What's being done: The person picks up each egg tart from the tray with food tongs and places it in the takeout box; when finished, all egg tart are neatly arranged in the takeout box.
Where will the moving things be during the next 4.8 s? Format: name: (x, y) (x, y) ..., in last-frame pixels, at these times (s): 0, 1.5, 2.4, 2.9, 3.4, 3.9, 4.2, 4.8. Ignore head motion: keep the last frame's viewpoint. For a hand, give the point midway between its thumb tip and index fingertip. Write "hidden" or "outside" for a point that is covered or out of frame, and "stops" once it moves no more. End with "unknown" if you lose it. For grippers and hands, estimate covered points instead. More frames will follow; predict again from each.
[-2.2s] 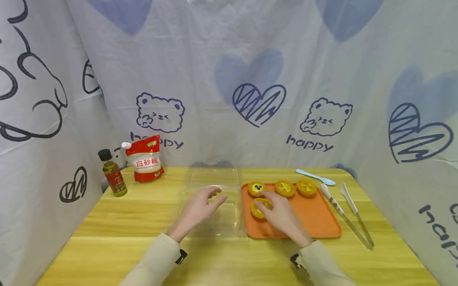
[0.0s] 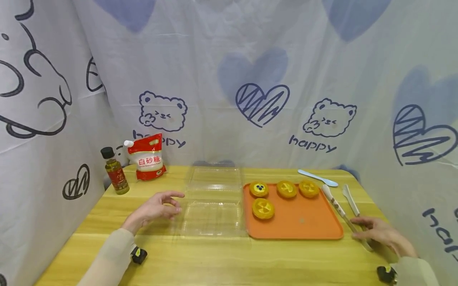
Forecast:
white-tipped metal food tongs: (351, 214) (318, 203) (301, 215) (296, 214) (295, 207) (283, 203) (268, 204) (249, 203)
plain yellow egg tart: (263, 209) (263, 209) (263, 209) (262, 208) (260, 196) (247, 193) (234, 193) (214, 196)
right hand: (344, 222) (319, 204) (304, 213) (299, 211) (299, 205) (286, 201) (272, 202) (254, 202)

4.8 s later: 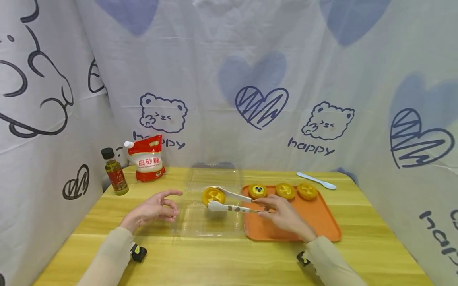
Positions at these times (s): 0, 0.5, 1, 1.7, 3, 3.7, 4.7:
white-tipped metal food tongs: (248, 204) (239, 205) (230, 206) (227, 205) (231, 206) (246, 206) (277, 201)
plain yellow egg tart: (213, 198) (205, 202) (198, 205) (194, 207) stops
right hand: (253, 204) (244, 203) (236, 203) (232, 202) (237, 202) (250, 204) (280, 200)

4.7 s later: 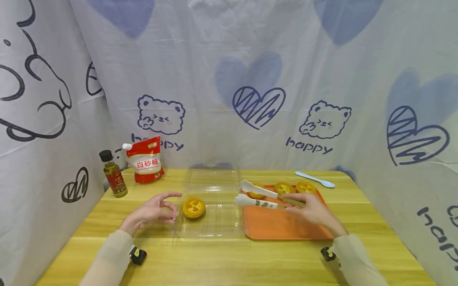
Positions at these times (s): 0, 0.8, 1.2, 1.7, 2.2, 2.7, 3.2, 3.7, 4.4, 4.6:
white-tipped metal food tongs: (276, 200) (304, 197) (312, 198) (303, 199) (292, 197) (287, 196) (286, 192) (285, 192) (271, 196) (266, 201)
blueberry-topped egg tart: (256, 191) (256, 191) (256, 191) (256, 191) (256, 191) (256, 191) (251, 186) (250, 183) (235, 189) (229, 194)
right hand: (279, 200) (306, 198) (313, 198) (305, 199) (294, 196) (289, 195) (288, 193) (287, 193) (275, 197) (270, 200)

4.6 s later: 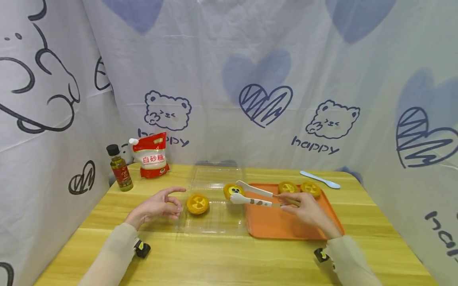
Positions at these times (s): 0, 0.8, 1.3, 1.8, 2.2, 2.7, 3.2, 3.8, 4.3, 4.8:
white-tipped metal food tongs: (270, 199) (252, 209) (246, 212) (243, 212) (241, 213) (243, 211) (244, 212) (249, 210) (263, 205) (280, 203)
blueberry-topped egg tart: (233, 191) (215, 210) (210, 217) (207, 219) stops
right hand: (274, 199) (258, 206) (252, 208) (249, 208) (246, 208) (247, 207) (250, 209) (255, 206) (268, 203) (283, 202)

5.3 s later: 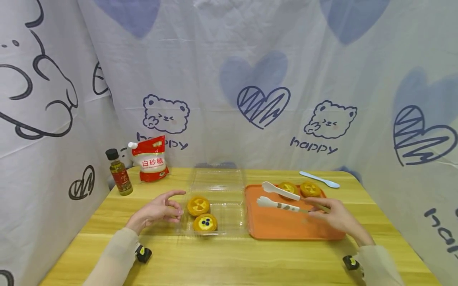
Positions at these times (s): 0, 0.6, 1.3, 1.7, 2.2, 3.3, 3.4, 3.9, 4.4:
white-tipped metal food tongs: (297, 203) (314, 201) (336, 198) (342, 199) (342, 202) (334, 196) (333, 196) (321, 196) (312, 194)
plain yellow egg tart: (310, 190) (310, 190) (310, 190) (310, 190) (309, 189) (303, 180) (301, 181) (288, 181) (279, 179)
right hand: (300, 203) (317, 201) (337, 201) (343, 200) (343, 205) (336, 199) (334, 199) (322, 197) (314, 195)

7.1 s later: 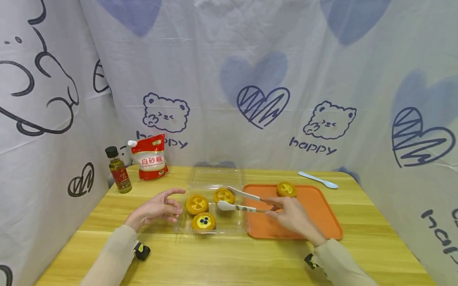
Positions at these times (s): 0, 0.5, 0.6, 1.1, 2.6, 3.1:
white-tipped metal food tongs: (256, 204) (251, 205) (251, 205) (251, 206) (273, 199) (287, 198)
plain yellow egg tart: (224, 197) (220, 203) stops
right hand: (260, 203) (255, 204) (255, 203) (255, 203) (276, 199) (289, 198)

